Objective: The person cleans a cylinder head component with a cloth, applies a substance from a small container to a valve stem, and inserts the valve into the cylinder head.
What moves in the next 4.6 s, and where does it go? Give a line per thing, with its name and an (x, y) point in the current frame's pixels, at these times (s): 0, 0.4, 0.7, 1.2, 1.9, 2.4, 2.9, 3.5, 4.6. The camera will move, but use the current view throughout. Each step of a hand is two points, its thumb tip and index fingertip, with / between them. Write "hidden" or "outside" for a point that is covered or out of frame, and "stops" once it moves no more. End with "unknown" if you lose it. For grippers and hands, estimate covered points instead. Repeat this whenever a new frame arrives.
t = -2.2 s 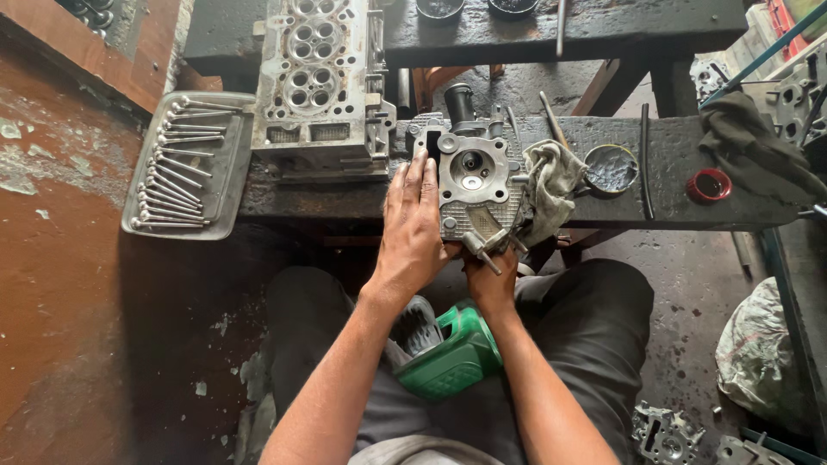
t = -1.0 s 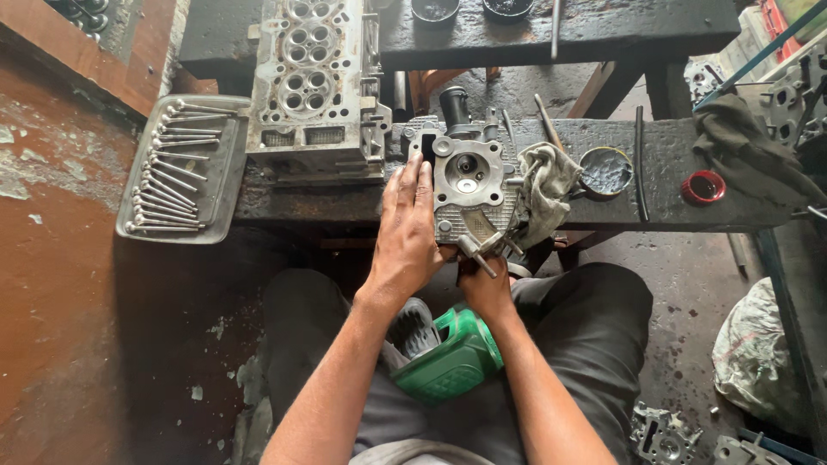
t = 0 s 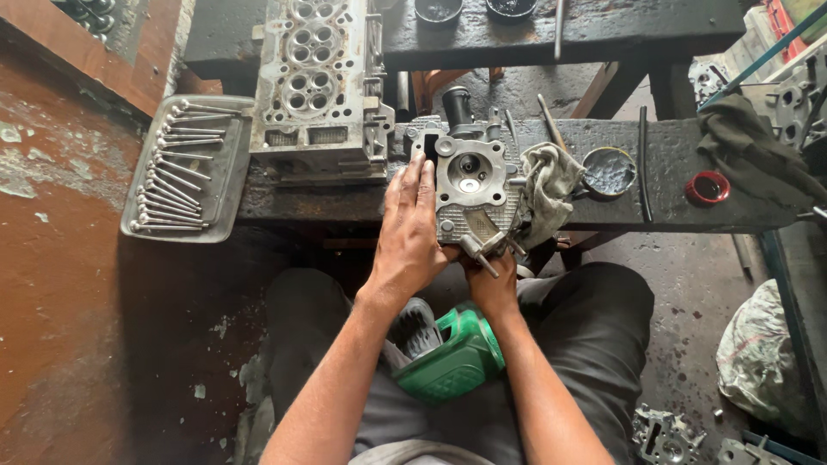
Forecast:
small finned cylinder head: (465, 183) (465, 183) (465, 183) (465, 183) (465, 183) (443, 179) (467, 198) (459, 187) (465, 183)
thin curved grey hose: hidden hidden hidden hidden hidden hidden (554, 269) (654, 153) (663, 163)
left hand: (450, 243)/(423, 163) (448, 240)/(423, 163) (448, 242)/(425, 162) (452, 246)/(423, 162) (451, 240)/(421, 156) (425, 238)/(411, 157) (415, 245)/(437, 239) (403, 219)/(437, 208) (411, 222)/(440, 211)
right hand: (461, 253)/(465, 232) (465, 254)/(467, 239) (451, 258)/(459, 234) (472, 259)/(467, 240) (456, 263)/(452, 245) (471, 293)/(471, 280) (574, 262)/(567, 253) (633, 161)/(646, 162) (486, 147)/(496, 139)

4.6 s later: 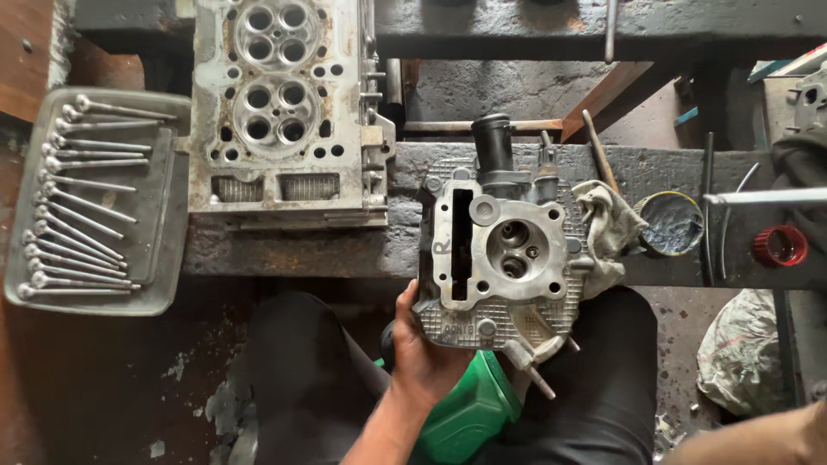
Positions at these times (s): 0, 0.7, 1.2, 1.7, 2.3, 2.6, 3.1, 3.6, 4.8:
engine valve: hidden (540, 426) (478, 463) (484, 464) (473, 457) (451, 449) outside outside outside
left hand: (414, 286)/(454, 271) outside/(530, 438) outside outside/(492, 460) outside/(475, 448) (465, 460)/(451, 436) outside/(481, 440) outside outside
right hand: (565, 253)/(573, 230) (602, 390)/(567, 359) (664, 299)/(676, 246) (654, 298)/(659, 228) (660, 303)/(666, 240) (664, 305)/(671, 244) outside outside outside

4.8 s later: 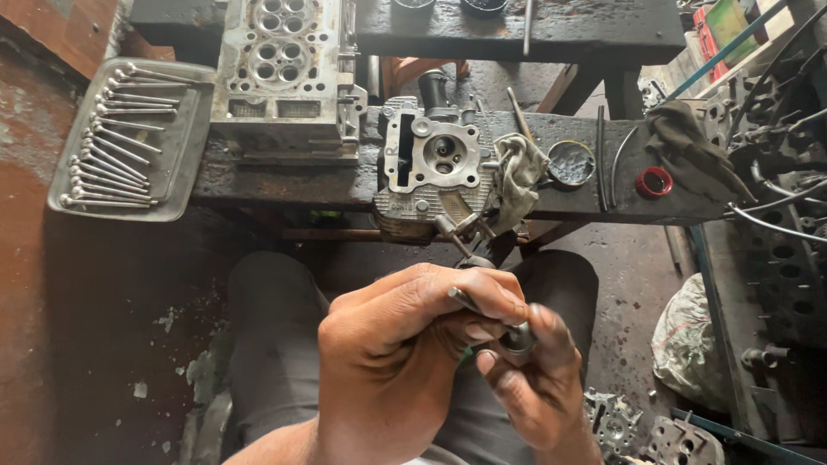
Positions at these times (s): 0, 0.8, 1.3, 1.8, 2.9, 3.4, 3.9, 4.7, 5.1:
engine valve: (494, 320) (500, 311) (506, 308) (494, 300) (496, 291) (470, 265) (451, 248) (475, 231) (504, 257)
left hand: (486, 314)/(504, 298) (497, 313)/(500, 294) (497, 299)/(507, 285) (496, 299)/(490, 280) (504, 293)/(491, 276) (477, 260)/(459, 251) (456, 239)/(435, 240) (471, 228)/(454, 191) (494, 256)/(488, 203)
right hand: (491, 363)/(538, 300) (485, 344)/(512, 317) (501, 340)/(577, 288) (486, 344)/(528, 315) (508, 319)/(527, 286) (672, 243)/(671, 196) (666, 236)/(652, 192) (607, 312)/(622, 202) (556, 392)/(562, 260)

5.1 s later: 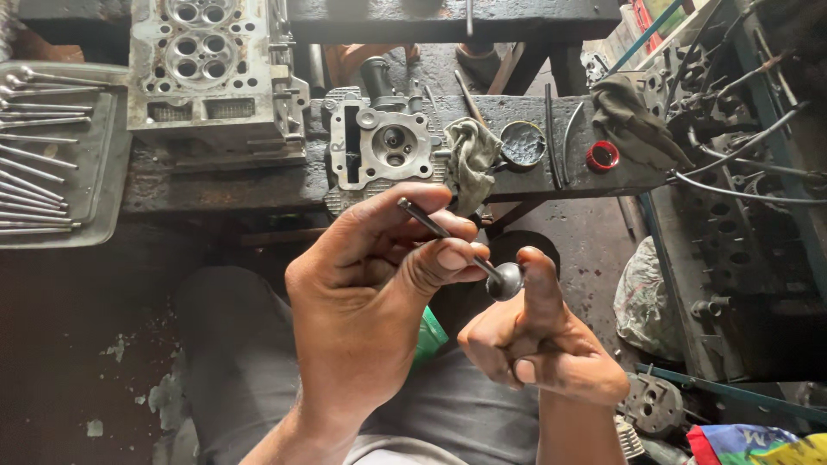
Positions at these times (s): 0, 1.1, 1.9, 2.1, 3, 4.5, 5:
small finned cylinder head: (386, 158) (386, 158) (386, 158) (386, 158) (405, 180) (403, 172) (389, 155)
engine valve: (463, 249) (458, 225) (426, 222) (421, 185) (391, 137) (396, 157) (396, 157)
light grey cloth rag: (472, 159) (472, 159) (472, 159) (472, 159) (472, 159) (472, 159) (495, 199)
left hand: (452, 250)/(441, 192) (446, 225)/(443, 202) (427, 252)/(414, 231) (397, 223)/(381, 207) (339, 215)/(377, 197) (358, 235)/(381, 230) (383, 274)/(396, 272)
right hand: (529, 378)/(524, 245) (530, 329)/(503, 225) (445, 226)/(488, 152) (441, 186)/(489, 130) (403, 150)/(409, 98) (492, 140)/(503, 117) (519, 155)/(518, 190)

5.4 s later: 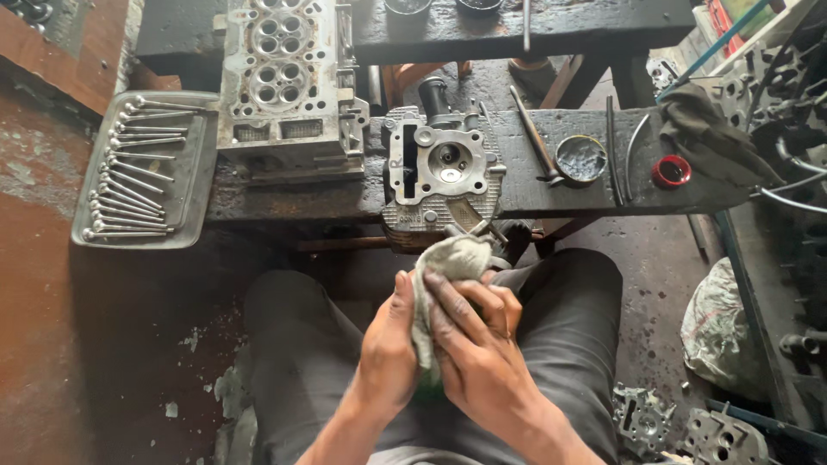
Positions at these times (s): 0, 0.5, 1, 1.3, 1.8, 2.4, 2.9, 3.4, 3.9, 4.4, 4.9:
light grey cloth rag: (446, 284) (439, 364) (446, 341) (410, 325) (445, 368) (414, 360) (423, 349) (436, 288) (250, 210) (252, 199) (255, 200)
thin curved grey hose: (631, 154) (631, 154) (631, 154) (631, 154) (631, 154) (631, 154) (622, 157) (380, 248) (368, 281) (373, 268) (379, 265)
left hand: (400, 285)/(448, 276) (460, 357)/(458, 306) (431, 324)/(419, 343) (329, 282)/(338, 298) (453, 353)/(462, 336) (412, 303)/(379, 267) (415, 328)/(431, 324) (423, 287)/(439, 275) (240, 184)/(246, 191) (277, 203)/(253, 190) (264, 203)/(238, 196)
right hand: (440, 340)/(429, 303) (449, 393)/(427, 389) (439, 418)/(432, 390) (493, 356)/(497, 342) (438, 391)/(435, 376) (621, 196)/(628, 190) (619, 191)/(630, 191) (450, 307)/(447, 293) (406, 317)/(406, 308) (410, 303)/(405, 299) (412, 301)/(406, 301)

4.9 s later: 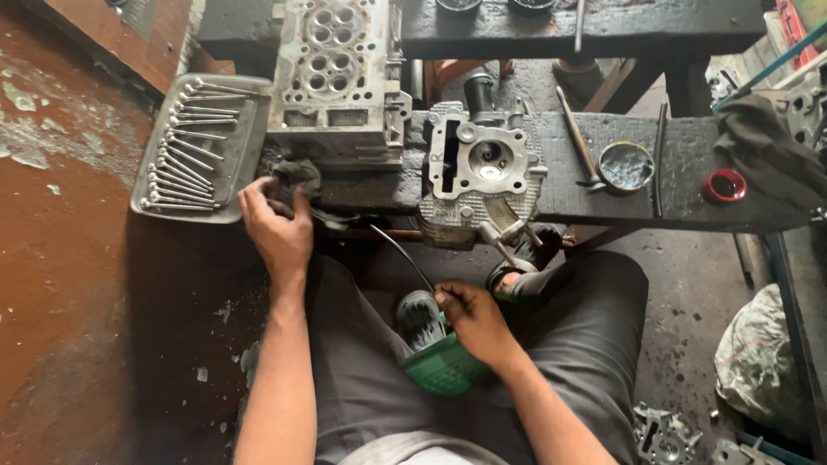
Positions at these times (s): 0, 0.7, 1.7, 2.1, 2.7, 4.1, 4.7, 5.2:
thin curved grey hose: (408, 258) (414, 266) (462, 266) (460, 268) (456, 272) hidden hidden hidden
left hand: (304, 187)/(281, 179) (381, 242)/(382, 227) (518, 240)/(485, 170) (521, 231)/(481, 182) (522, 234)/(482, 183) (522, 234)/(485, 179) (520, 240)/(482, 184) (525, 234)/(487, 168)
right hand: (439, 297)/(432, 296) (438, 295)/(428, 293) (478, 240)/(481, 232) (482, 233)/(482, 231) (483, 231)/(480, 233) (488, 221)/(471, 228) (476, 234)/(467, 230) (484, 222)/(470, 220)

